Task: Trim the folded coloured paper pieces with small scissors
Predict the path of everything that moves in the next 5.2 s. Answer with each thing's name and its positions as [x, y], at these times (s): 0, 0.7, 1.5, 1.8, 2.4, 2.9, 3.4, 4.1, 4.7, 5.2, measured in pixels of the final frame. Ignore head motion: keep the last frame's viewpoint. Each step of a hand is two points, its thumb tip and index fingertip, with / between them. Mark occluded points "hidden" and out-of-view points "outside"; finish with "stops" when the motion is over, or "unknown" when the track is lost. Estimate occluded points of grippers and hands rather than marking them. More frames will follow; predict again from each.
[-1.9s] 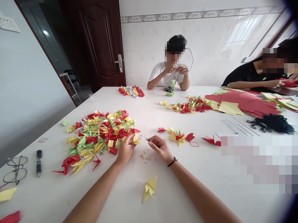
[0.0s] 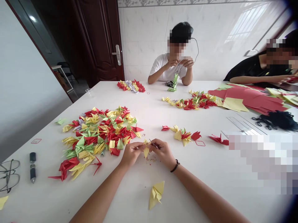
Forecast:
yellow folded paper crane: [146, 150] [147, 149] [145, 148] [145, 149] [146, 149] [146, 150] [147, 149] [146, 147] [142, 141] [142, 141]
left hand: [146, 145]/[148, 144] [147, 145]/[148, 145] [145, 144]/[144, 145] [146, 146]/[144, 145] [147, 147]/[146, 146] [147, 147]/[146, 146] [147, 146]/[146, 146] [146, 145]/[145, 144] [144, 142]/[142, 144] [144, 143]/[143, 139]
right hand: [148, 144]/[150, 149] [148, 143]/[152, 147] [152, 141]/[151, 140] [150, 146]/[152, 146] [151, 147]/[155, 149] [151, 147]/[155, 149] [151, 147]/[153, 147] [151, 144]/[153, 145] [152, 144]/[152, 143] [151, 144]/[152, 143]

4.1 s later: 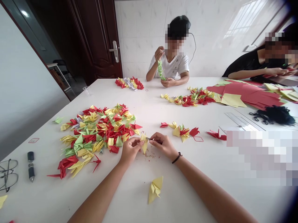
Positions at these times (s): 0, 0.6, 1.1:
yellow folded paper crane: [144, 144] [140, 138] [140, 138]

